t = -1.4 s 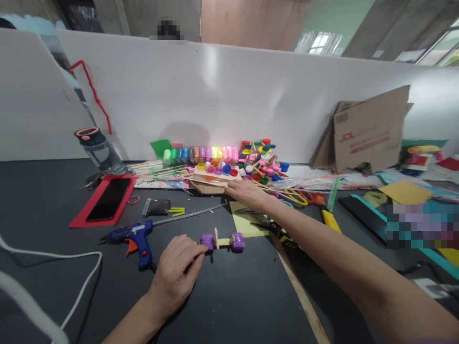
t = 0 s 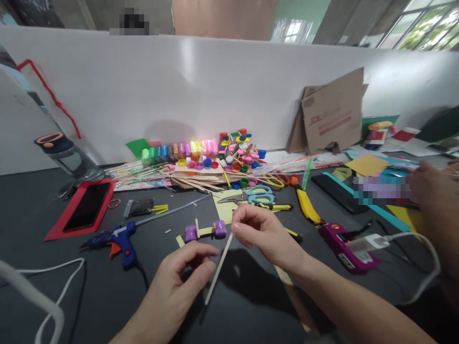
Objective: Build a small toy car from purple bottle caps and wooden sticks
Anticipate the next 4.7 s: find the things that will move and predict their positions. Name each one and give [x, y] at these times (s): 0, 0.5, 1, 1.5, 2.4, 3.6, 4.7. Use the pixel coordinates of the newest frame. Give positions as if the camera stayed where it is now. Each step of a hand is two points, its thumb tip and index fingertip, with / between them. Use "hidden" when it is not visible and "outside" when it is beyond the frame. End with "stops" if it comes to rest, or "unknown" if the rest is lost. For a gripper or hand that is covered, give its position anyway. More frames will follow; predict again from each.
long wooden stick: [219, 267] [227, 274] [221, 272] [216, 271] [212, 272] stops
black and yellow snips: [275, 216] [275, 216] [275, 216] [265, 216] [267, 224] [242, 263] [242, 263]
left hand: [211, 257]/[215, 257] [234, 259]/[231, 273] [227, 259]/[227, 273] [222, 255]/[226, 265] [216, 265]/[224, 277] [208, 273]/[222, 279] [204, 269]/[219, 276]
right hand: [229, 225]/[237, 232] [222, 251]/[229, 255] [237, 232]/[239, 236] [267, 227]/[271, 214] [279, 232]/[268, 217] [263, 276]/[242, 259] [264, 280]/[244, 264]

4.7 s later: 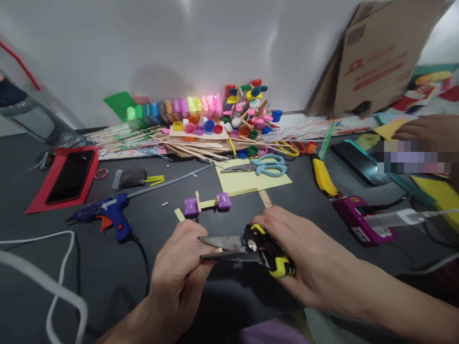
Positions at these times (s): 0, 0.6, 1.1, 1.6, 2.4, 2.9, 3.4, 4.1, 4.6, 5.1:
long wooden stick: [217, 251] [212, 252] [220, 256] [221, 259] [218, 248] [214, 241] [204, 222] [186, 178] [192, 179] [195, 176]
black and yellow snips: [260, 248] [260, 245] [263, 250] [263, 251] [261, 244] [256, 236] [249, 214] [236, 181] [242, 181] [241, 176]
left hand: [208, 251]/[227, 260] [208, 251]/[224, 266] [215, 256]/[232, 275] [221, 256]/[245, 280] [221, 246]/[236, 270] [216, 238]/[232, 253] [203, 222]/[217, 228] [190, 178]/[197, 193] [195, 178]/[201, 196] [196, 174]/[202, 192]
right hand: [278, 259]/[255, 242] [270, 252]/[253, 239] [282, 257]/[260, 243] [271, 257]/[253, 243] [271, 252]/[254, 236] [272, 248]/[253, 233] [253, 226]/[243, 212] [251, 196]/[242, 187] [256, 194]/[245, 185] [251, 188]/[244, 181]

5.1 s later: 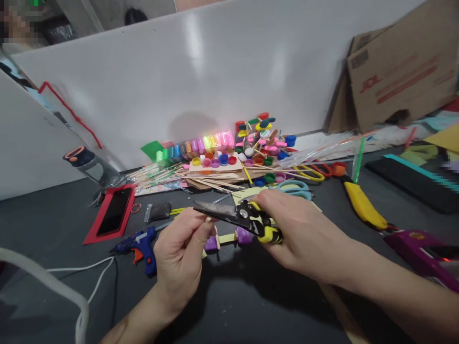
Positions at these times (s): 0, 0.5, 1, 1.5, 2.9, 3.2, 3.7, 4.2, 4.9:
long wooden stick: [208, 221] hidden hidden hidden [220, 190] [216, 185] [204, 186] [223, 193] [231, 191]
black and yellow snips: [250, 220] [255, 222] [256, 223] [256, 222] [256, 219] [258, 215] [263, 215] [260, 227] [263, 227]
left hand: [209, 220]/[215, 237] [207, 224]/[209, 247] [207, 223]/[208, 248] [205, 221]/[208, 243] [197, 205]/[198, 206] [202, 204]/[202, 206] [213, 210]/[212, 217] [220, 217]/[217, 229] [221, 222]/[225, 228]
right hand: [266, 228]/[257, 221] [276, 228]/[264, 224] [274, 233]/[261, 225] [272, 231]/[260, 224] [253, 236]/[252, 225] [254, 230]/[256, 219] [259, 233]/[263, 220] [258, 245]/[257, 232] [257, 246]/[259, 233]

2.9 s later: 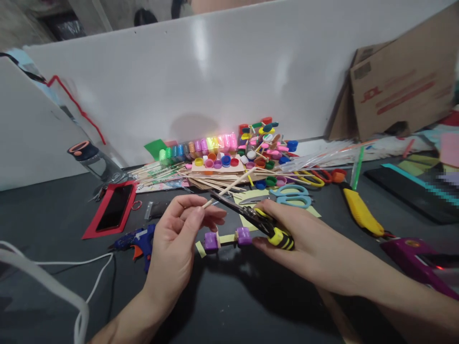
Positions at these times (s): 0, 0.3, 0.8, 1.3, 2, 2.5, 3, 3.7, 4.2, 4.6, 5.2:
long wooden stick: [226, 189] [222, 184] [211, 185] [228, 192] [236, 191] [236, 190] [235, 191] [236, 191] stops
black and yellow snips: [258, 220] [260, 216] [265, 216] [262, 228] [265, 228] [263, 230] [261, 234] stops
left hand: [203, 204]/[203, 204] [208, 202]/[207, 205] [218, 208]/[217, 215] [225, 215]/[221, 228] [226, 220]/[229, 227] [226, 221]/[231, 225] [224, 221]/[227, 231] [223, 224]/[230, 228] [224, 223]/[232, 228] [222, 223]/[231, 229] [223, 223]/[223, 241]
right hand: [256, 236]/[254, 225] [257, 230]/[258, 220] [261, 233]/[265, 222] [260, 245]/[258, 233] [259, 246]/[261, 234] [254, 247]/[254, 233] [255, 254]/[257, 241] [254, 257]/[253, 240] [254, 254]/[258, 245] [255, 254]/[259, 246] [258, 253]/[260, 246]

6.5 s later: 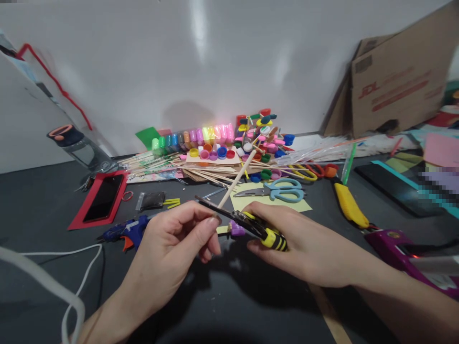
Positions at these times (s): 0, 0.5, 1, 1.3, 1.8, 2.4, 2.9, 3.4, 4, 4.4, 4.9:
long wooden stick: [235, 182] [235, 181] [235, 178] [235, 177] [235, 179] [205, 163] [242, 199] [237, 233] hidden hidden hidden
black and yellow snips: [252, 226] [253, 225] [251, 222] [252, 223] [252, 224] [262, 223] [235, 269] [247, 275] stops
short wooden stick piece: hidden hidden hidden hidden hidden hidden hidden hidden [224, 218] [236, 229] [227, 228]
left hand: [218, 217]/[224, 230] [218, 218]/[223, 241] [221, 216]/[224, 232] [217, 214]/[222, 228] [219, 215]/[221, 236] [192, 201]/[195, 216] [196, 221]/[204, 222] [230, 243]/[233, 246] [225, 220]/[231, 226] [238, 228]/[242, 238] [224, 227]/[229, 232]
right hand: [249, 241]/[247, 232] [247, 242]/[246, 230] [251, 236]/[251, 232] [249, 238]/[244, 227] [252, 237]/[249, 231] [260, 244]/[261, 229] [241, 284]/[241, 265] [257, 234]/[245, 236] [254, 211]/[245, 215] [250, 209]/[248, 215] [258, 192]/[252, 196]

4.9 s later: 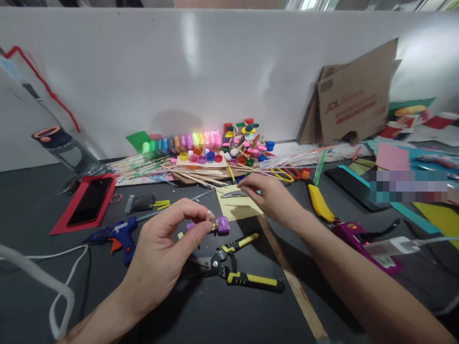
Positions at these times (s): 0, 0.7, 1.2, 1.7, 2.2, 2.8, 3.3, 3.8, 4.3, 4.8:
black and yellow snips: [229, 265] [239, 270] [273, 240] [256, 229] [256, 230] [258, 231] stops
short wooden stick piece: [211, 219] [211, 227] [215, 224] [220, 226] stops
left hand: [208, 219]/[213, 222] [205, 227]/[217, 233] [209, 224]/[223, 231] [218, 221]/[228, 235] [221, 223]/[224, 243] [214, 227]/[217, 227] [216, 223]/[221, 230] [220, 226]/[224, 225] [221, 224]/[224, 229] [219, 224]/[221, 232]
right hand: [242, 192]/[236, 196] [267, 286]/[244, 259] [282, 260]/[264, 229] [265, 250]/[248, 219] [267, 248]/[253, 228] [265, 251]/[252, 227] [268, 245]/[256, 231] [264, 249]/[253, 228] [269, 247]/[260, 235] [265, 250]/[255, 234]

